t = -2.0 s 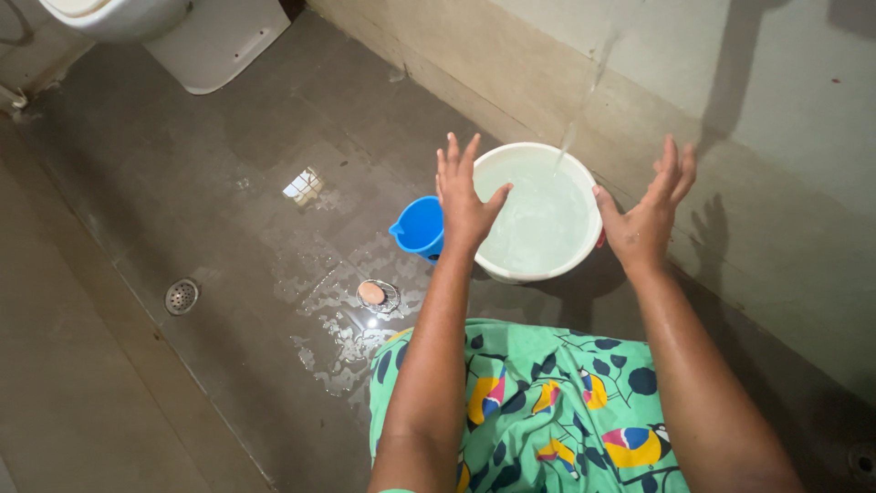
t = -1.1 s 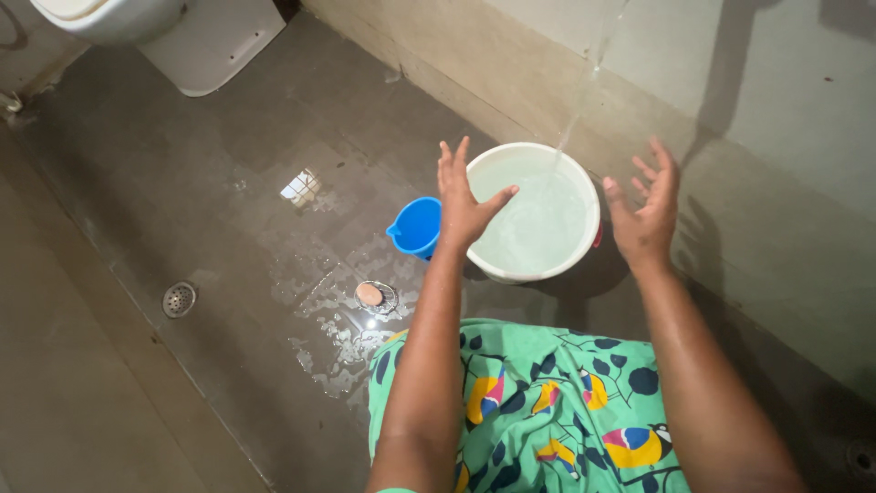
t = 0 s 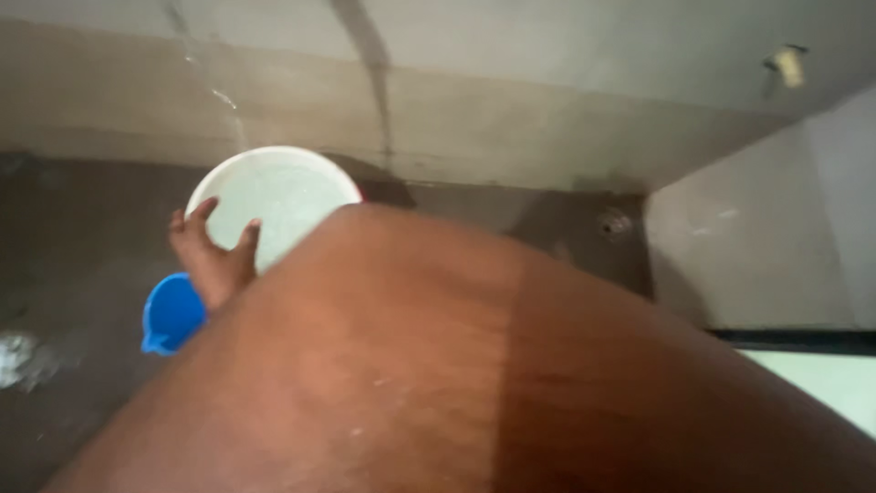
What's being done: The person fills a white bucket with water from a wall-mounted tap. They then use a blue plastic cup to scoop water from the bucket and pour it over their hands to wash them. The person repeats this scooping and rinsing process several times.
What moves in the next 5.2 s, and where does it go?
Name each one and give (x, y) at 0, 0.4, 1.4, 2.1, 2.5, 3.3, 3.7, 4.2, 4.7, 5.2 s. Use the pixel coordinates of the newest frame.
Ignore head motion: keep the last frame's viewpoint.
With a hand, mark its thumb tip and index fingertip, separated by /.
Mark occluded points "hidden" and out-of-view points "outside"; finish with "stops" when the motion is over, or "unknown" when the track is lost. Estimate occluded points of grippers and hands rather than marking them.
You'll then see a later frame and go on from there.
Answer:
blue plastic mug: (175, 314) (175, 314) (175, 314) (175, 314) (198, 336) (162, 249) (168, 261) (127, 289) (107, 293) (112, 274)
left hand: (262, 225)/(218, 201) (235, 245)/(181, 224) (157, 282)/(148, 269) (108, 319)/(119, 306) (81, 343)/(101, 335) (38, 334)/(79, 314) (69, 314)/(109, 292) (78, 295)/(84, 305) (91, 292)/(70, 304) (74, 298)/(61, 304)
right hand: (307, 377)/(282, 362) (146, 486)/(103, 464) (294, 290)/(307, 283) (144, 336)/(109, 304) (240, 362)/(222, 358) (202, 233)/(178, 226) (210, 249)/(192, 242) (289, 217)/(288, 199) (282, 207)/(277, 194) (283, 212)/(282, 194)

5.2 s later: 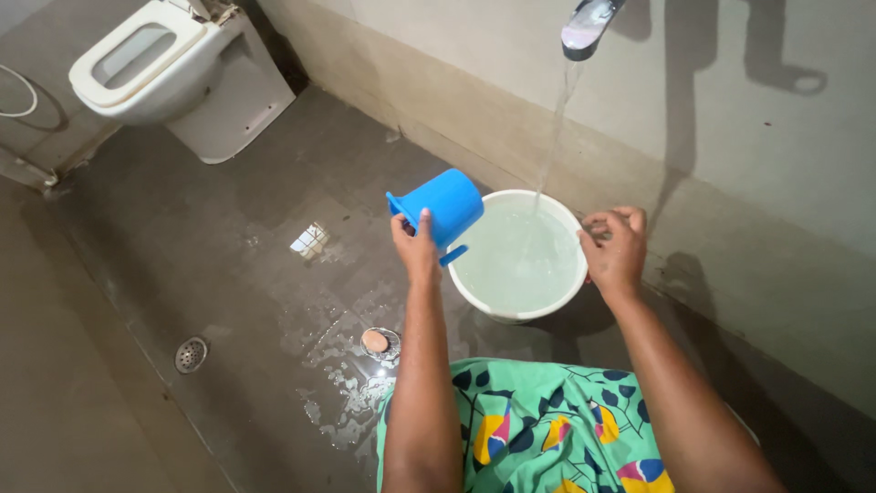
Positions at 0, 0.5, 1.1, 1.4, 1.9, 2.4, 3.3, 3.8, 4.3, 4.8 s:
blue plastic mug: (438, 211) (425, 205) (429, 224) (425, 217) (389, 235) (394, 246) (391, 270) (395, 261) (372, 258) (377, 250)
left hand: (424, 212)/(414, 211) (410, 211)/(398, 209) (428, 222)/(416, 219) (420, 224)/(406, 223) (398, 241)/(385, 250) (392, 254)/(389, 265) (392, 269)/(390, 281) (395, 264)/(394, 277) (379, 263)/(375, 275) (383, 263)/(382, 274)
right hand: (580, 233)/(590, 221) (600, 222)/(604, 220) (555, 251)/(626, 199) (546, 254)/(556, 235) (442, 309)/(453, 302) (426, 315)/(441, 298) (423, 303)/(413, 297) (418, 302)/(410, 295) (402, 368)/(392, 323) (400, 351)/(383, 319)

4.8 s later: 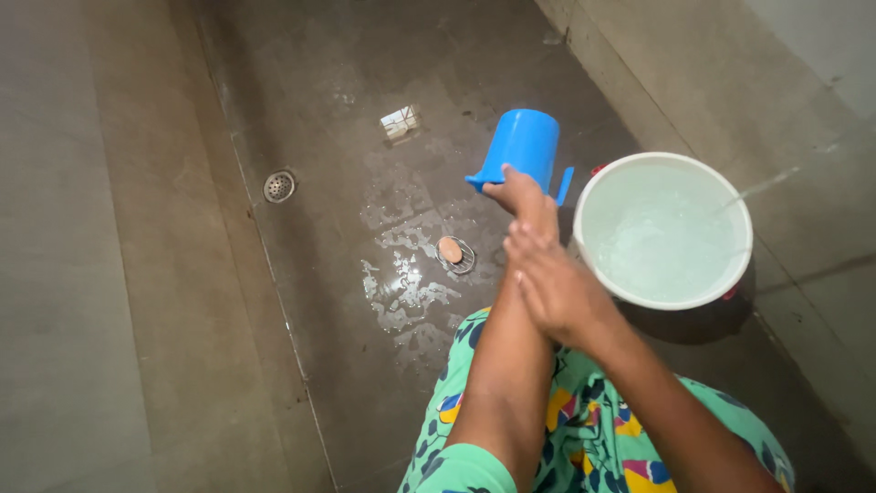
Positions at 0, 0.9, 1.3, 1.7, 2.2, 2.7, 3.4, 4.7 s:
blue plastic mug: (520, 153) (585, 114) (513, 108) (569, 161) (567, 155) (570, 154) (521, 158) (532, 193)
left hand: (503, 171)/(492, 183) (545, 147)/(540, 144) (550, 131)/(529, 133) (570, 156)/(547, 154) (560, 164)/(540, 164) (568, 176)/(556, 176) (514, 175)/(497, 177) (548, 185)/(547, 178)
right hand: (522, 277)/(515, 234) (614, 191)/(547, 203) (550, 233)/(561, 226) (657, 180)/(608, 182) (613, 190)/(649, 149) (538, 226)/(600, 158) (620, 241)/(614, 244) (562, 182)/(560, 163)

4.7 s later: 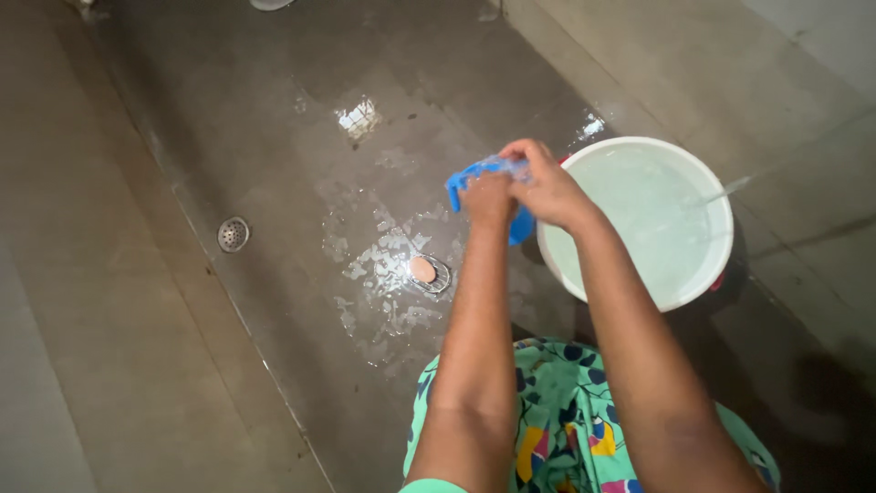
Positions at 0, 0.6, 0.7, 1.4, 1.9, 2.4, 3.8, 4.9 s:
blue plastic mug: (495, 199) (612, 168) (615, 185) (611, 224) (527, 202) (497, 233) outside outside
left hand: (511, 183)/(509, 175) (528, 140)/(522, 116) (531, 148)/(526, 128) (532, 166)/(523, 160) (474, 148)/(496, 146) (471, 208)/(473, 216) (715, 217)/(710, 176) outside
right hand: (523, 184)/(517, 163) (649, 150)/(641, 154) (647, 166)/(646, 173) (596, 241)/(607, 216) (552, 247)/(541, 231) (527, 269)/(515, 259) outside outside

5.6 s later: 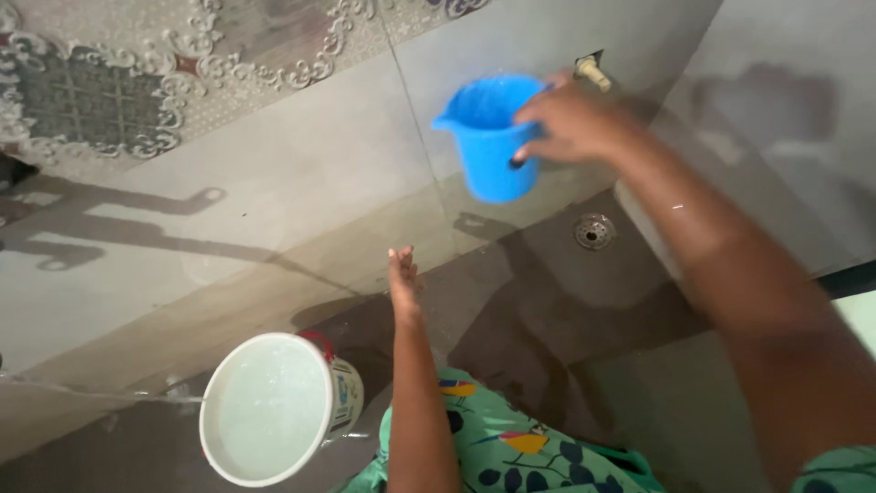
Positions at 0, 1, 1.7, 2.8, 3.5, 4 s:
blue plastic mug: (494, 136) (598, 266) (598, 240) (631, 179) (566, 173) (359, 305)
left hand: (391, 256)/(409, 248) (475, 256)/(480, 258) (472, 264)/(477, 266) (468, 257)/(469, 257) (467, 250)/(460, 248) (282, 324)/(320, 290)
right hand: (522, 168)/(517, 141) (621, 299)/(619, 290) (622, 219)/(625, 218) (653, 183)/(630, 181) (593, 160)/(578, 161) (374, 281)/(376, 262)

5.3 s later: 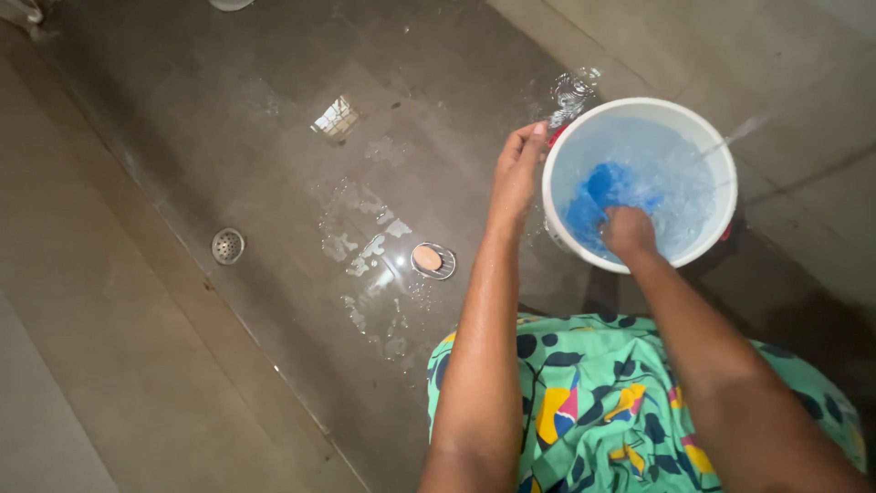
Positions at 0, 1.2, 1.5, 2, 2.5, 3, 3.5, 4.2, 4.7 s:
blue plastic mug: (602, 205) (510, 187) (515, 185) (507, 202) stops
left hand: (538, 127)/(546, 129) (484, 186)/(460, 174) (483, 179)/(464, 172) (455, 156)/(462, 156) (418, 166)/(434, 155) (427, 168)/(436, 163) (387, 161)/(395, 148) (436, 154)/(396, 134) (519, 163)/(500, 117)
right hand: (596, 225)/(606, 214) (510, 221)/(505, 222) (499, 218)/(498, 218) (499, 184)/(496, 189) (431, 186)/(433, 194) (409, 116)/(416, 127) (429, 63)/(422, 76) (517, 99)/(513, 54) (622, 148)/(609, 121)

